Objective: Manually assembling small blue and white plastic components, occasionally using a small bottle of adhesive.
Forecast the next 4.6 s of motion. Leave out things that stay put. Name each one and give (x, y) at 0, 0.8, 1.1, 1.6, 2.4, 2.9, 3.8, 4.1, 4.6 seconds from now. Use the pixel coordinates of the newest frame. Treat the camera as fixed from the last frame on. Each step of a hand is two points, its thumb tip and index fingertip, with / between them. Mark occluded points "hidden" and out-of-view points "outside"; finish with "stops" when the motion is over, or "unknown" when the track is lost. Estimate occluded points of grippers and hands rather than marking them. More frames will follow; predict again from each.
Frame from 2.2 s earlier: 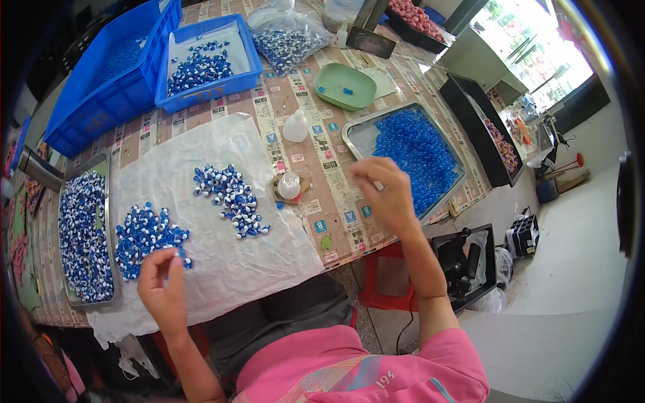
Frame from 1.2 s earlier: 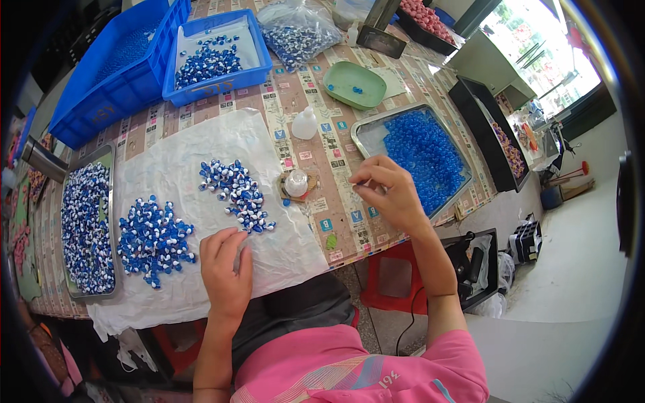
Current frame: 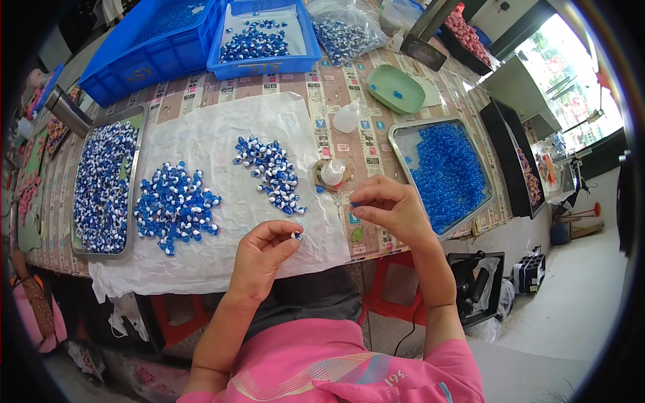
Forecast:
blue and white plastic piece: (297, 236) (291, 237) (286, 238) (285, 239) (286, 245) (299, 239) hidden hidden hidden
translucent blue plastic cap: (355, 205) (340, 169) (332, 168) (297, 234) (289, 244) (303, 241) hidden hidden hidden
left hand: (295, 244)/(293, 227) (289, 246)/(290, 228) (285, 247)/(285, 230) (281, 244)/(284, 229) (281, 247)/(283, 238) (293, 242)/(294, 233) (245, 227)/(247, 215) (286, 233)/(290, 222) (294, 227)/(297, 212)
right hand: (357, 216)/(354, 202) (345, 176)/(341, 164) (336, 171)/(333, 160) (306, 239)/(299, 228) (299, 248)/(294, 241) (314, 246)/(309, 236) (413, 166)/(413, 152) (375, 199)/(375, 188) (352, 225)/(352, 213)

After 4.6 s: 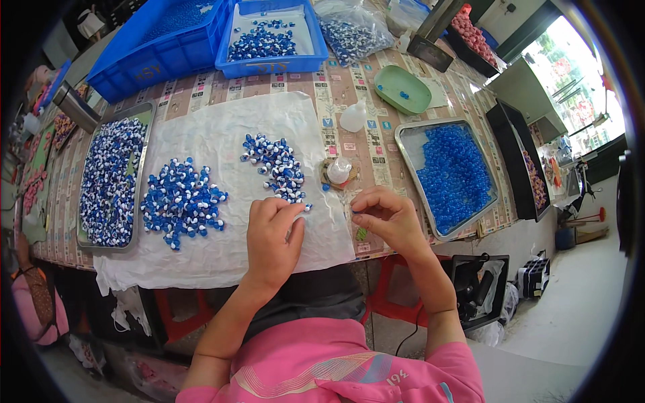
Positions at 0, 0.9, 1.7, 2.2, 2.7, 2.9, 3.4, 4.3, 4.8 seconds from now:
blue and white plastic piece: hidden (301, 246) (315, 233) (314, 235) (316, 240) (318, 239) (277, 238) hidden hidden
translucent blue plastic cap: hidden (342, 166) (322, 230) (318, 235) (319, 240) (321, 238) (281, 239) hidden hidden
left hand: (298, 222)/(302, 207) (318, 239)/(322, 228) (307, 238)/(312, 224) (307, 240)/(312, 227) (308, 242)/(314, 232) (309, 241)/(313, 231) (276, 245)/(273, 229) (214, 204)/(215, 191) (286, 219)/(289, 208)
right hand: (356, 221)/(356, 210) (347, 170)/(346, 161) (332, 238)/(330, 232) (330, 240)/(327, 236) (330, 245)/(328, 242) (331, 245)/(330, 241) (363, 214)/(360, 203) (430, 171)/(427, 164) (426, 176)/(424, 166)

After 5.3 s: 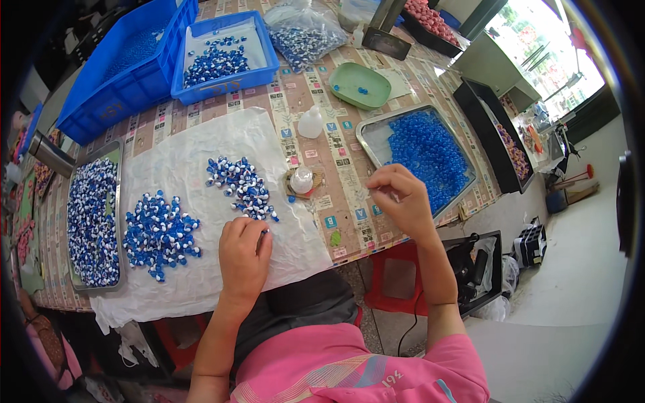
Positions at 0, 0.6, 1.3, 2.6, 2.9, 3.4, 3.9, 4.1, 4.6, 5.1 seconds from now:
translucent blue plastic cap: hidden hidden (309, 225) (289, 187) (275, 240) (270, 255) (275, 256) (274, 260) (274, 258) (283, 255)
left hand: (266, 237)/(265, 228) (272, 258)/(271, 247) (269, 255)/(270, 240) (256, 256)/(263, 245) (258, 255)/(265, 243) (261, 258)/(267, 246) (263, 259)/(268, 251) (263, 260)/(270, 253) (264, 260)/(268, 253) (273, 257)/(276, 251)
right hand: (376, 194)/(372, 184) (322, 234)/(318, 221) (314, 231)/(310, 220) (295, 189)/(289, 180) (285, 244)/(277, 234) (281, 258)/(273, 250) (285, 261)/(279, 255) (286, 261)/(279, 258) (287, 260)/(279, 257) (291, 259)/(282, 250)

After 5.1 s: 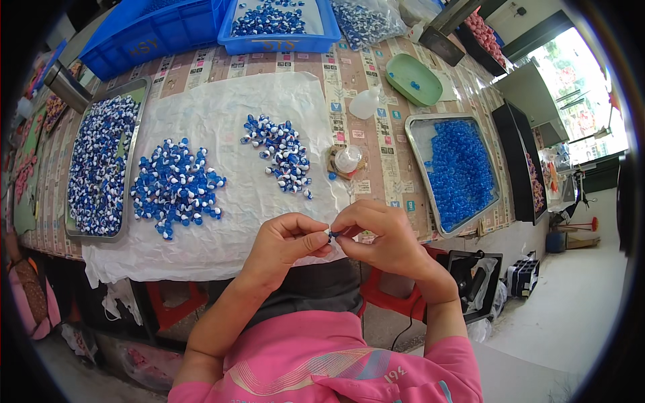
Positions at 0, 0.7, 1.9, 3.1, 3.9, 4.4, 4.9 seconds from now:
blue and white plastic piece: hidden hidden hidden (341, 187) (338, 228) (331, 232) (317, 229)
translucent blue plastic cap: hidden hidden hidden hidden hidden (402, 191) (366, 204)
left hand: (321, 235)/(323, 228) (318, 235)/(323, 231) (317, 235)/(321, 229) (336, 195)/(342, 181) (337, 236)/(337, 224) (331, 242)/(328, 221) (316, 237)/(317, 219)
right hand: (343, 241)/(337, 229) (340, 242)/(333, 234) (341, 243)/(338, 235) (467, 180)/(467, 172) (445, 164)/(445, 157) (402, 201)/(401, 186) (371, 213)/(368, 198)

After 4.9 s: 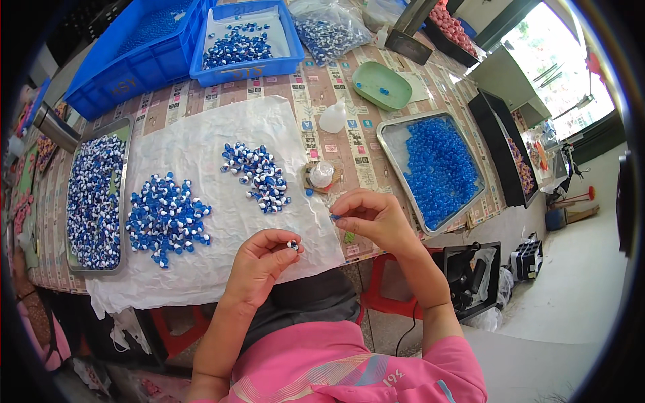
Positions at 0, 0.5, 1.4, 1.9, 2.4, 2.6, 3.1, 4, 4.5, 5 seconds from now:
small white glue squeeze bottle: (333, 119) (333, 119) (333, 119) (333, 119) (333, 119) (333, 119) (333, 119) (333, 119) (336, 119) (365, 177)
blue and white plastic piece: (292, 246) (291, 244) (283, 251) (285, 247) (288, 249) (287, 251) (291, 254) (271, 242) hidden hidden
translucent blue plastic cap: (335, 218) (334, 213) (316, 175) (297, 236) (290, 250) (292, 250) (295, 252) (275, 242) hidden hidden
left hand: (292, 253)/(291, 237) (287, 252)/(288, 235) (278, 260)/(281, 241) (280, 255)/(284, 237) (283, 258)/(284, 241) (283, 259)/(284, 245) (287, 262)/(286, 248) (265, 249)/(264, 240) (170, 228)/(169, 218) (224, 250)/(224, 240)
right hand: (341, 225)/(336, 212) (339, 218)/(334, 207) (323, 178)/(318, 167) (308, 237)/(303, 228) (301, 253)/(296, 244) (302, 256)/(298, 248) (306, 259)/(303, 255) (332, 225)/(331, 211) (332, 127)/(338, 107) (350, 194)/(359, 164)

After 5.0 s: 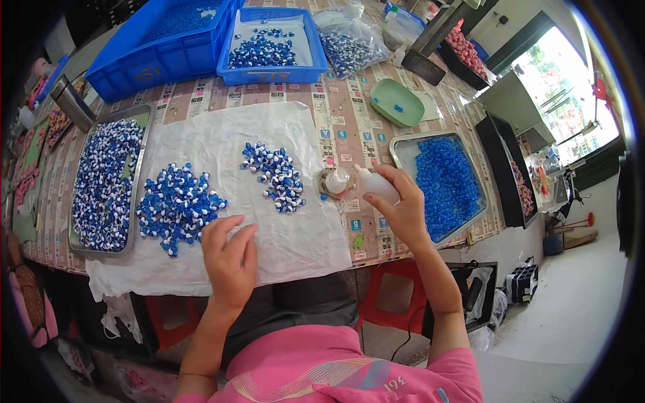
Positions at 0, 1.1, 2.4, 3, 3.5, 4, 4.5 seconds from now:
small white glue squeeze bottle: (377, 185) (372, 183) (381, 174) (365, 123) stops
left hand: (246, 237)/(249, 227) (271, 246)/(272, 237) (271, 243)/(273, 235) (293, 230)/(295, 216) (317, 208)/(320, 201) (308, 211)/(313, 203) (301, 214)/(306, 207)
right hand: (367, 196)/(377, 170) (378, 193)/(377, 176) (374, 183)/(383, 159) (362, 132)/(369, 115) (440, 171)/(441, 160) (430, 179)/(430, 172) (424, 187)/(424, 178)

